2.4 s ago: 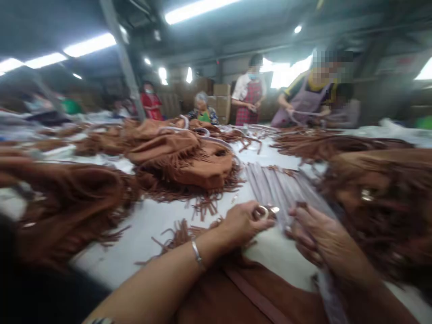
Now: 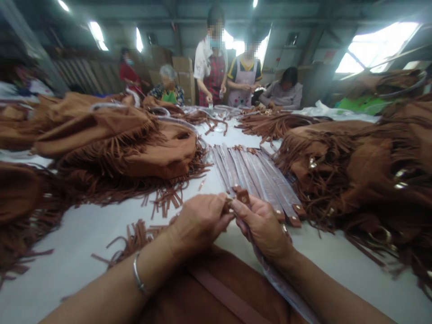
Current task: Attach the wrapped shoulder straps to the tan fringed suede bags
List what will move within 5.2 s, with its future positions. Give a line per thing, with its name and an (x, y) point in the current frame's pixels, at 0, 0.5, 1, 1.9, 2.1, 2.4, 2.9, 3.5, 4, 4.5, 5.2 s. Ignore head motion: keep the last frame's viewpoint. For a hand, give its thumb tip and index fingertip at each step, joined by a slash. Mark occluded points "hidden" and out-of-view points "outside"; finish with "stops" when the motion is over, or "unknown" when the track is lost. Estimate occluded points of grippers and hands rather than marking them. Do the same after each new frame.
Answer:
tan fringed suede bag: (216, 295) (155, 246) (229, 306) outside outside outside outside outside outside (224, 321) (232, 313)
plastic-wrapped shoulder strap: (280, 283) (259, 232) (308, 291) (335, 292) (345, 283) (340, 255) (315, 228) (313, 239) (310, 233) (358, 267) outside
left hand: (236, 219)/(230, 211) (237, 223)/(238, 213) (235, 221)/(230, 214) (241, 224)/(232, 218) (241, 225)/(233, 220) (246, 232)/(237, 224) (247, 236)/(238, 223) (247, 238)/(241, 222) (247, 240)/(242, 228) (252, 253)/(245, 237) (252, 261)/(246, 247)
right hand: (237, 205)/(241, 217) (241, 206)/(240, 214) (247, 206)/(244, 210) (246, 210)/(252, 221) (249, 204)/(256, 217) (244, 199)/(253, 210) (242, 210)/(258, 217) (244, 207)/(257, 219) (246, 218)/(262, 224) (254, 238)/(277, 246) (262, 259)/(278, 271)

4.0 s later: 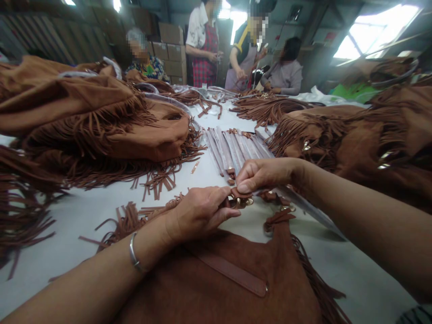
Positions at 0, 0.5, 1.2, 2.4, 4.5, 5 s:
tan fringed suede bag: (219, 285) (213, 281) (221, 277) (198, 311) hidden hidden
plastic-wrapped shoulder strap: (300, 202) (343, 229) (377, 301) (356, 312) (243, 180) (232, 177)
left hand: (238, 212)/(233, 202) (242, 223)/(235, 210) (242, 230)/(236, 218) (235, 223)/(228, 204) unknown
right hand: (239, 191)/(253, 197) (247, 209)/(267, 216) (254, 227)/(266, 237) (248, 215)/(254, 232) (244, 203)/(239, 192) unknown

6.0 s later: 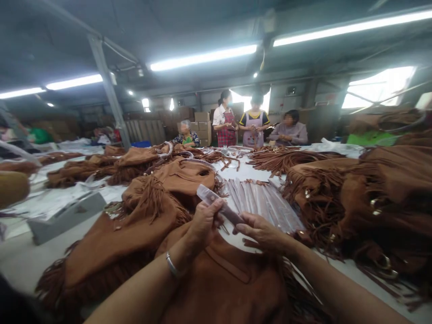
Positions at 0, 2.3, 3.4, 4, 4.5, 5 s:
tan fringed suede bag: (219, 283) (266, 284) (191, 261) (208, 221) (184, 236) (182, 235)
plastic-wrapped shoulder strap: (217, 203) (256, 221) (262, 229) (258, 227) (251, 228) (245, 225)
left hand: (223, 199)/(220, 206) (312, 278)/(298, 261) (254, 293)/(245, 276) (245, 261)/(243, 260) (243, 251)/(238, 254) (245, 254)/(239, 256)
right hand: (235, 225)/(234, 227) (265, 216)/(268, 228) (263, 221)/(271, 234) (256, 233)/(257, 245) (248, 232)/(249, 246) (251, 230)/(255, 245)

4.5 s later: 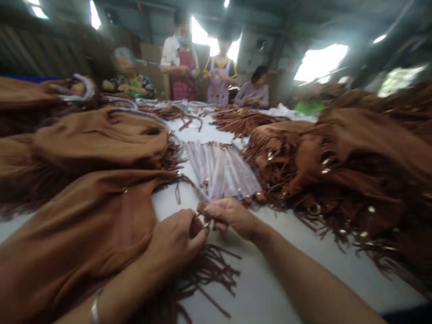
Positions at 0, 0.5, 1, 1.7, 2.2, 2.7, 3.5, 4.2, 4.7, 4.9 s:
tan fringed suede bag: (84, 243) (71, 246) (65, 252) (68, 253) (72, 258) (69, 255) (71, 245) (74, 245) (72, 251) (71, 251)
plastic-wrapped shoulder strap: (208, 202) (201, 200) (197, 200) (202, 201) (198, 202) (201, 204) (202, 207) (208, 215) (208, 212) (215, 211)
left hand: (197, 228)/(191, 232) (199, 232)/(191, 236) (199, 230)/(195, 223) (205, 234)/(203, 225) (204, 231)/(200, 225) (206, 240)/(196, 236) (207, 254)/(197, 246) (209, 264)/(196, 255) (208, 257)/(200, 246) (207, 261)/(202, 246)
right hand: (203, 210)/(204, 223) (208, 205)/(211, 220) (204, 207)/(210, 221) (208, 211)/(210, 222) (199, 221)/(206, 222) (205, 216)/(209, 226) (207, 226)/(216, 235) (213, 251)/(225, 256) (214, 246)/(222, 252) (215, 254)/(232, 259)

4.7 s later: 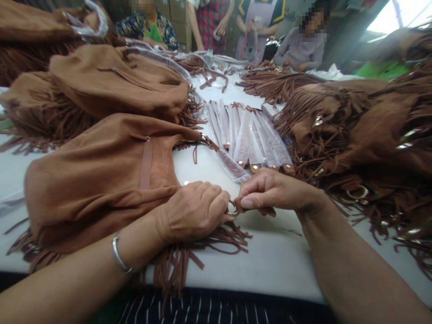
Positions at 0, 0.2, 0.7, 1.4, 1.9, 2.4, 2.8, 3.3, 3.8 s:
tan fringed suede bag: (101, 177) (101, 178) (108, 180) (127, 167) (128, 158) (125, 160) (119, 165) (118, 169) (116, 175)
plastic-wrapped shoulder strap: (238, 171) (247, 171) (252, 164) (263, 150) (255, 153) (251, 164) (250, 152) (238, 164) (255, 164)
left hand: (232, 215)/(223, 204) (229, 218)/(226, 204) (227, 203)/(220, 196) (236, 178)/(225, 187) (224, 184)/(213, 187) (224, 185)/(218, 190) (223, 193)/(216, 194) (216, 199)/(215, 198) (186, 215)/(193, 185)
right hand: (242, 205)/(247, 213) (242, 213)/(260, 223) (240, 202)/(251, 210) (247, 177)/(247, 185) (241, 179)/(239, 183) (241, 186)/(236, 188) (235, 176)/(230, 174) (232, 182)/(232, 184) (250, 212)/(259, 213)

